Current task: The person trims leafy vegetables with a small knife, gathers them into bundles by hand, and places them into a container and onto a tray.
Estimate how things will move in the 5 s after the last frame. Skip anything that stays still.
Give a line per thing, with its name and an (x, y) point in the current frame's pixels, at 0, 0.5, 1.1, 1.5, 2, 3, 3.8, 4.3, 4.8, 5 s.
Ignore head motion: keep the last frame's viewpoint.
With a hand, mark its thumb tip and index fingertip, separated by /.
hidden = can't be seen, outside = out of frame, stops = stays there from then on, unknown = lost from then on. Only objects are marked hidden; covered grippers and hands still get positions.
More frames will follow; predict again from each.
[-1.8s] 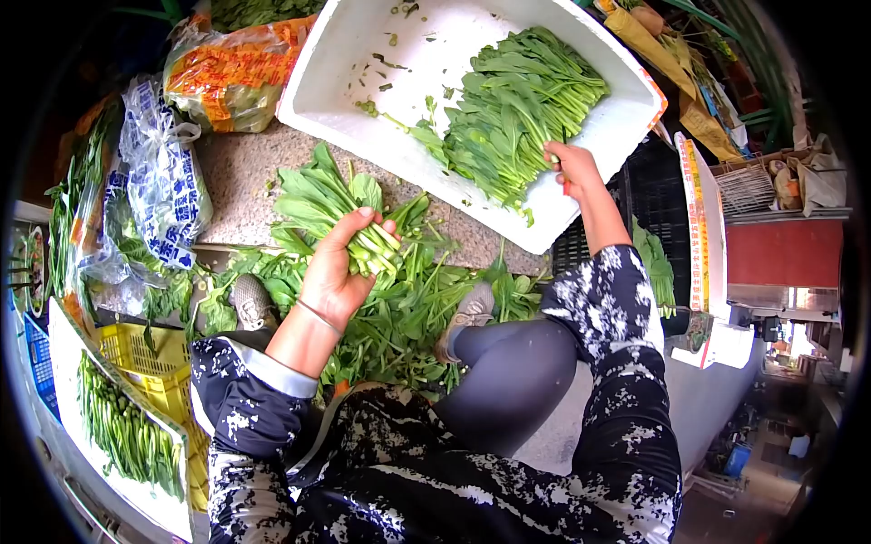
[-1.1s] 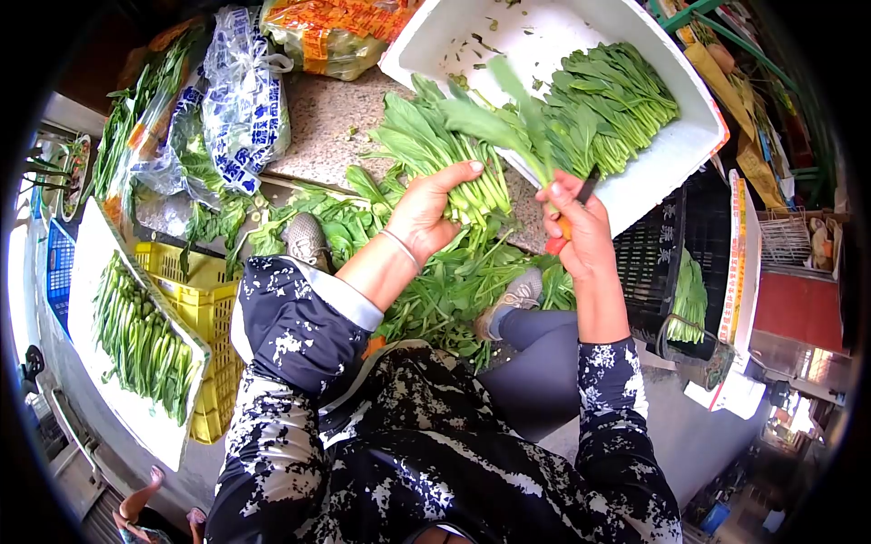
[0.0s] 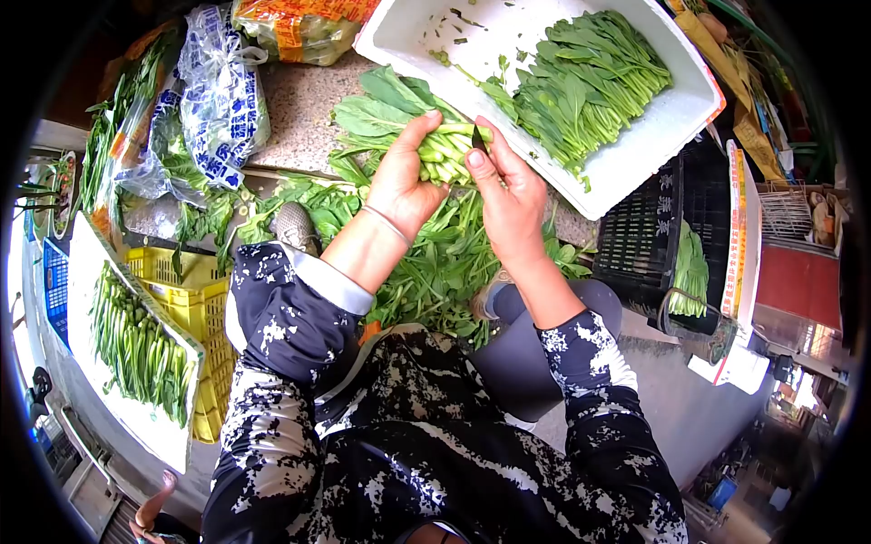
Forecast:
small knife with orange handle: (479, 144) (474, 156) hidden hidden hidden hidden (133, 227) (389, 76) (617, 64) (657, 72)
bunch of leafy greens: (406, 128) (402, 127) (435, 139) (411, 113) (201, 144) (103, 324) (121, 323) stops
bunch of leafy greens: hidden hidden hidden hidden hidden (115, 341) hidden hidden (411, 104) (409, 103)
left hand: (434, 113)/(447, 117) (424, 106)/(439, 109) (473, 138)/(479, 135) (452, 152)/(437, 123) (191, 176)/(212, 145) (106, 349)/(110, 327) (118, 347)/(121, 308) (273, 128)/(292, 83) (405, 109)/(412, 105) (400, 109)/(407, 106)
right hand: (473, 152)/(478, 125) (471, 159)/(480, 125) (551, 128)/(527, 116) (453, 161)/(471, 137) (238, 188)/(269, 166) (103, 322)/(97, 298) (135, 257)/(131, 213) (597, 142)/(603, 136) (653, 88)/(658, 69) (660, 83)/(661, 72)

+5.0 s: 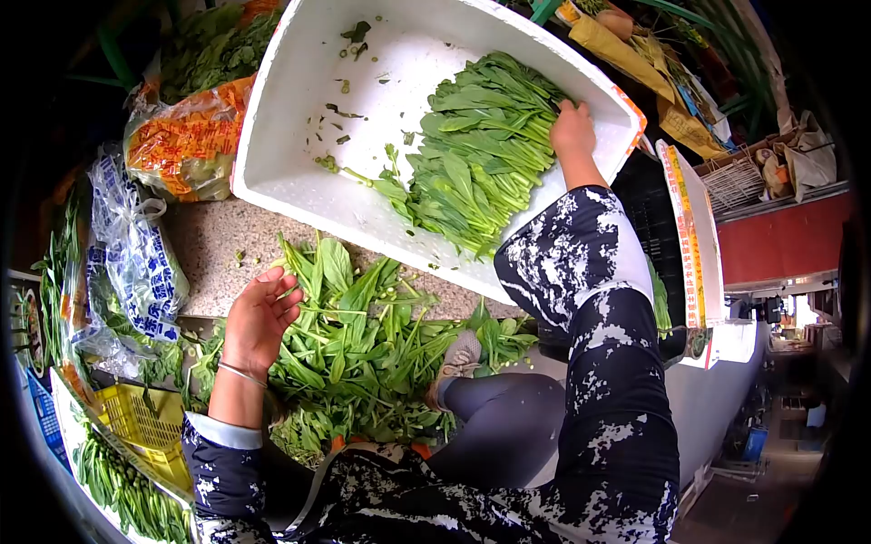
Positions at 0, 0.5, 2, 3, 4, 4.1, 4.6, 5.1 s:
small knife with orange handle: (558, 109) (591, 152) (394, 348) (556, 115) (374, 340) (363, 330) (474, 232) (546, 170)
bunch of leafy greens: (279, 269) (271, 278) (308, 334) (287, 299) (307, 329) (306, 326) (305, 319) (308, 311)
left hand: (272, 281)/(279, 272) (265, 282)/(274, 279) (306, 333)/(323, 329) (313, 297)/(316, 289) (322, 315)/(342, 313) (322, 314)/(339, 316) (323, 311)/(335, 310) (324, 300)/(335, 302)
right hand: (564, 121)/(564, 106) (566, 146)/(565, 144) (351, 309)/(341, 295) (556, 116)/(555, 116) (345, 320)/(330, 287) (341, 318)/(327, 288) (557, 126)/(569, 118) (548, 123)/(565, 124)

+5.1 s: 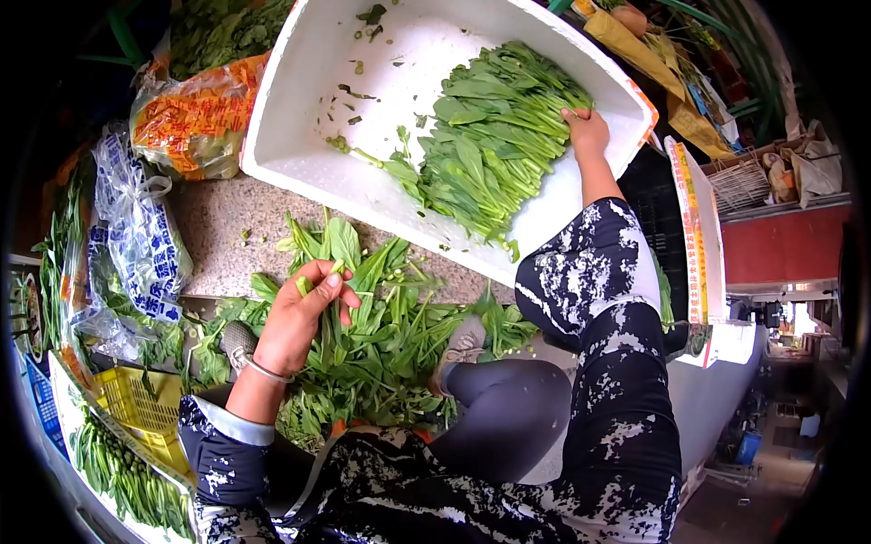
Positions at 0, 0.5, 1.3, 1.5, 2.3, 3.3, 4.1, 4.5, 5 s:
small knife with orange handle: (561, 156) (601, 126) (458, 280) (415, 289) hidden hidden hidden (554, 122) (585, 146)
bunch of leafy greens: (320, 286) (309, 287) (326, 333) (348, 330) (334, 318) (292, 297) (244, 283) (264, 277) (275, 281)
left hand: (338, 274)/(348, 277) (328, 273)/(339, 276) (343, 322)/(344, 283) (359, 338)/(357, 285) (347, 318)/(338, 292) (308, 296)/(302, 282) (279, 271)/(263, 259) (298, 270)/(294, 261) (305, 277)/(302, 270)
right hand: (561, 112)/(577, 115) (580, 95)/(582, 98) (402, 302)/(411, 273) (367, 318)/(371, 294) (349, 327)/(354, 270) (499, 133)/(510, 137) (433, 282)/(421, 268) (559, 128)/(557, 113) (570, 127)/(562, 129)

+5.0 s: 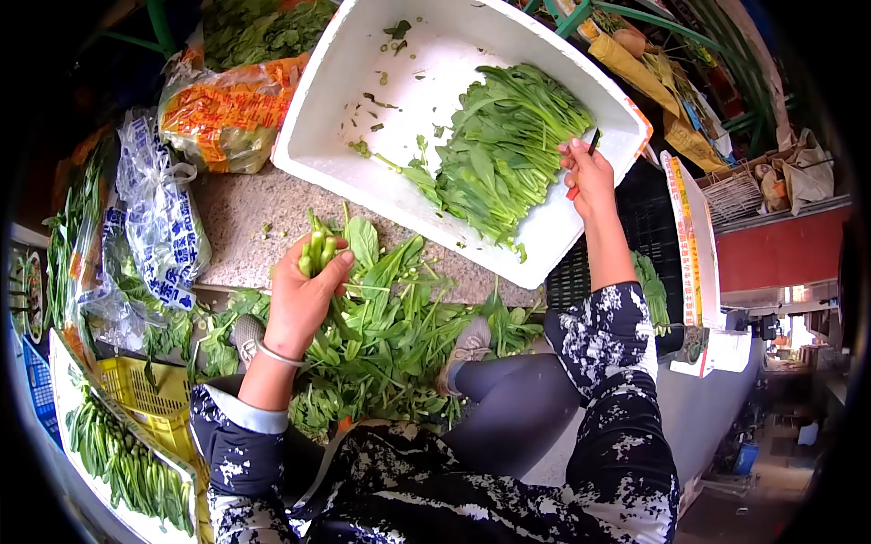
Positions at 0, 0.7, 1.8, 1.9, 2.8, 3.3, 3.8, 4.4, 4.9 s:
small knife with orange handle: (588, 155) (423, 297) hidden hidden (604, 157) (433, 271) (435, 310) hidden hidden
bunch of leafy greens: (318, 256) (361, 286) (333, 291) (329, 294) (339, 272) (387, 304) (368, 304) (341, 305) (339, 282)
left hand: (348, 253)/(344, 248) (384, 287)/(380, 276) (355, 268)/(354, 255) (352, 274)/(352, 260) (378, 285)/(367, 270) (403, 313)/(394, 288) (396, 289)/(386, 267) (358, 272)/(355, 258) (363, 263)/(363, 254)
right hand: (576, 139)/(569, 141) (412, 253)/(382, 261) (489, 166)/(491, 165) (477, 196)/(476, 191) (594, 140)/(588, 150) (409, 281)/(410, 297) (413, 272)/(397, 281) (485, 199)/(489, 199) (560, 163)/(558, 170)

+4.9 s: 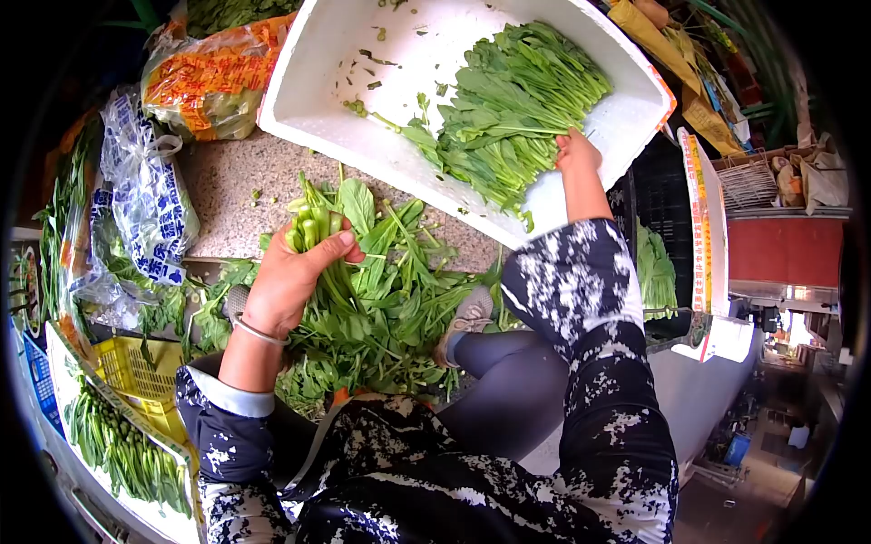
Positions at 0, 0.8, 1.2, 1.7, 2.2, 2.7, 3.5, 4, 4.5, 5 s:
small knife with orange handle: hidden (531, 233) (455, 249) (511, 185) (544, 148) (564, 125) hidden hidden hidden (621, 169)
bunch of leafy greens: (321, 256) (293, 231) (346, 266) (349, 277) (334, 286) (328, 253) (352, 294) (339, 286) (341, 273) (326, 279)
left hand: (347, 234)/(349, 224) (310, 237)/(299, 228) (377, 289)/(349, 268) (374, 285)/(364, 270) (365, 293)/(357, 275) (370, 258)/(353, 244) (383, 270)/(380, 247) (371, 266)/(365, 241) (370, 254)/(365, 235) (355, 256)/(352, 238)
right hand: (573, 128)/(571, 135) (504, 221)/(498, 195) (427, 259)/(411, 241) (383, 278)/(377, 240) (470, 206)/(482, 182) (553, 130)/(555, 129) (409, 259)/(388, 231) (562, 107)/(575, 116) (578, 108)/(579, 114) (611, 144)/(614, 139)

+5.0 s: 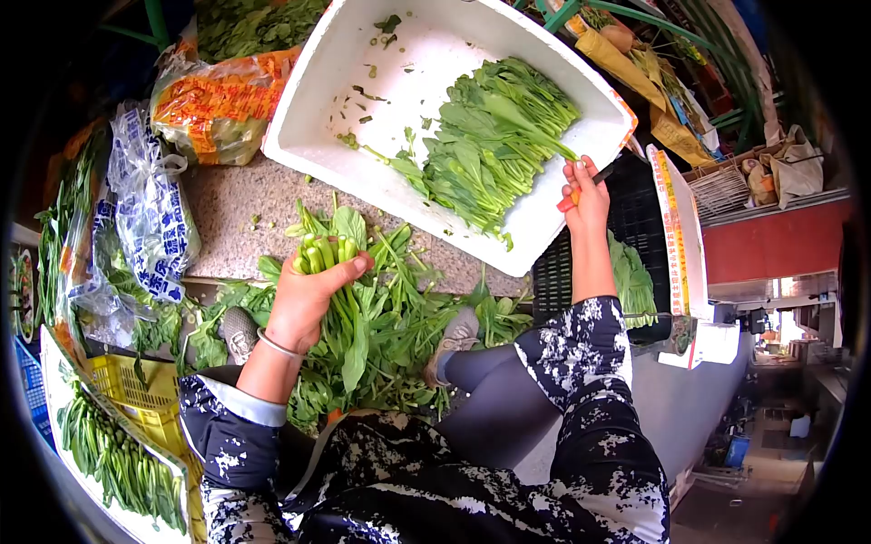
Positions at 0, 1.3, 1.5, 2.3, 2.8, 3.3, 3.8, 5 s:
small knife with orange handle: (588, 185) (439, 267) (436, 257) (400, 265) (398, 273) (421, 284) (418, 291) (513, 238)
bunch of leafy greens: (333, 283) (353, 335) (351, 328) (342, 314) (347, 321) (352, 319) (360, 316) (371, 297)
left hand: (360, 263)/(356, 248) (382, 322)/(391, 296) (383, 312)/(381, 289) (368, 292)/(360, 271) (379, 310)/(372, 285) (380, 314)/(374, 291) (388, 322)/(379, 297) (386, 307)/(377, 288)
right hand: (578, 163)/(581, 159) (412, 295)/(402, 282) (403, 279)/(394, 265) (399, 274)/(392, 253) (400, 276)/(385, 262) (393, 291)/(394, 286) (396, 288)/(390, 282) (484, 231)/(485, 225)

